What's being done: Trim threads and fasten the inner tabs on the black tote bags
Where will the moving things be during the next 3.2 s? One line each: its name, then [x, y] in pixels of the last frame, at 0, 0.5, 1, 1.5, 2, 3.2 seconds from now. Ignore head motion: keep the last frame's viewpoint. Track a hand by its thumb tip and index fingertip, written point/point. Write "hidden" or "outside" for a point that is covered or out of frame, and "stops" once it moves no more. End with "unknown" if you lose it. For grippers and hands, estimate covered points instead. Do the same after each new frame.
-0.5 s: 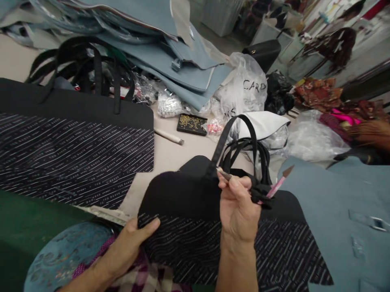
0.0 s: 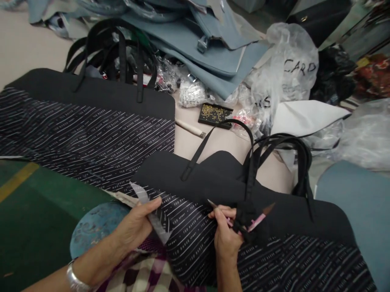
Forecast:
left hand: [165, 199]/[161, 195] [180, 201]/[171, 197] [184, 193]/[185, 193] [197, 197]/[198, 204] [194, 197]/[198, 199] [193, 199]/[199, 199]
right hand: [217, 210]/[220, 216] [218, 211]/[219, 218] [222, 212]/[224, 220] [222, 213]/[225, 220] [218, 215]/[219, 222] [220, 216]/[220, 226]

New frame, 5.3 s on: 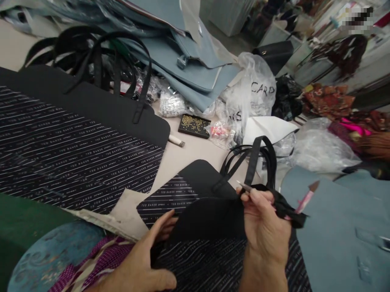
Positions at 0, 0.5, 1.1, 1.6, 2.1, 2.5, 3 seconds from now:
black tote panel with striped lining: [225, 247] [179, 223] [187, 223] [187, 221] [188, 219] [186, 218] [185, 220]
pink-handled tools bunched with black cloth: [282, 204] [231, 219] [217, 224] [223, 230] [219, 225] stops
left hand: [177, 280]/[175, 216] [121, 211]/[121, 200] [170, 213]/[175, 212] [169, 208]/[174, 208] [170, 207]/[177, 212] stops
right hand: [249, 191]/[253, 197] [209, 210]/[212, 217] [192, 217]/[189, 225] [202, 221]/[204, 228] [197, 217]/[197, 224] stops

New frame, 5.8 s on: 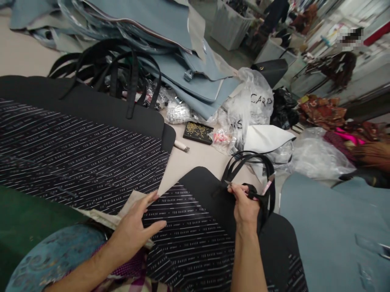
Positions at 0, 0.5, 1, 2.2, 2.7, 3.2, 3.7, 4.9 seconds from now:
black tote panel with striped lining: [213, 229] [208, 233] [190, 236] [187, 216] [188, 216] [188, 216] [188, 217] [187, 220]
pink-handled tools bunched with black cloth: [253, 192] [253, 205] [232, 236] [219, 223] [221, 224] [219, 224] [218, 222] [217, 221]
left hand: [162, 217]/[157, 193] [169, 199]/[170, 190] [163, 201]/[160, 198] [181, 198]/[180, 204] [181, 199]/[180, 205] [181, 200]/[180, 205] [183, 201]/[182, 207] [182, 202]/[182, 210]
right hand: [234, 185]/[236, 189] [239, 202]/[242, 208] [208, 229]/[209, 239] [199, 213]/[202, 219] [198, 215]/[199, 221] [195, 215]/[197, 220] stops

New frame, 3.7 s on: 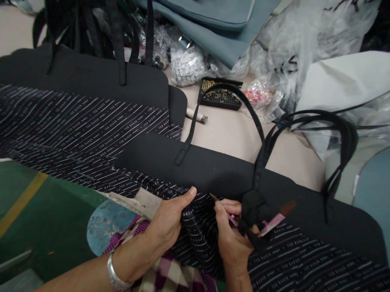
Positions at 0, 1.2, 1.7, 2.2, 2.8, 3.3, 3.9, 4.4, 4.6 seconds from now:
black tote panel with striped lining: [210, 207] [210, 207] [145, 156] [85, 109] stops
black tote panel with striped lining: [292, 239] [292, 239] [292, 239] [292, 239] [278, 274] [208, 220] [216, 216] [213, 211] [213, 211]
pink-handled tools bunched with black cloth: [255, 219] [253, 216] [326, 236] [290, 167] [314, 176] [259, 216] [269, 227] [257, 231] [255, 231]
right hand: [218, 203]/[220, 210] [219, 202]/[219, 210] [284, 217]/[284, 232] [255, 159]/[254, 167] [247, 153]/[248, 160] [228, 200]/[230, 209] [234, 207]/[233, 216] [225, 214]/[226, 223] [223, 213]/[223, 220]

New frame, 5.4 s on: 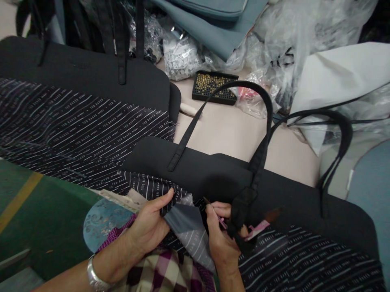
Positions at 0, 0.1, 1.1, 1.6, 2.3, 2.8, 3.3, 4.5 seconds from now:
black tote panel with striped lining: [204, 211] [204, 211] [201, 213] [151, 176] [82, 126] stops
black tote panel with striped lining: [288, 237] [288, 237] [288, 237] [288, 237] [254, 239] [243, 244] [200, 211] [206, 209]
pink-handled tools bunched with black cloth: [244, 225] [247, 224] [241, 223] [314, 204] [325, 179] outside [256, 216] [248, 231]
right hand: [211, 207]/[211, 214] [214, 208]/[214, 217] [211, 207]/[210, 216] [271, 193]/[271, 203] [276, 161]/[278, 168] [311, 198]/[317, 205] [223, 199]/[224, 206] [216, 213]/[217, 219]

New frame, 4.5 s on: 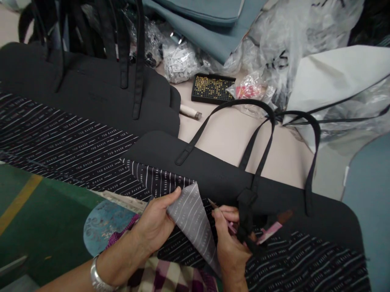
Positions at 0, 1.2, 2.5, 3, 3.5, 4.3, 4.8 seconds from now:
black tote panel with striped lining: [207, 207] [204, 211] [95, 129] stops
black tote panel with striped lining: [274, 235] [274, 235] [274, 235] [237, 250] [194, 212] [200, 212] [197, 217]
pink-handled tools bunched with black cloth: [249, 227] [248, 226] [273, 164] [284, 174] [257, 213] [255, 212] [253, 210]
right hand: [217, 211]/[218, 217] [217, 211]/[219, 221] [241, 162]/[243, 168] [242, 161]/[246, 168] [225, 200]/[226, 206] [225, 202]/[225, 209] [224, 198]/[224, 207]

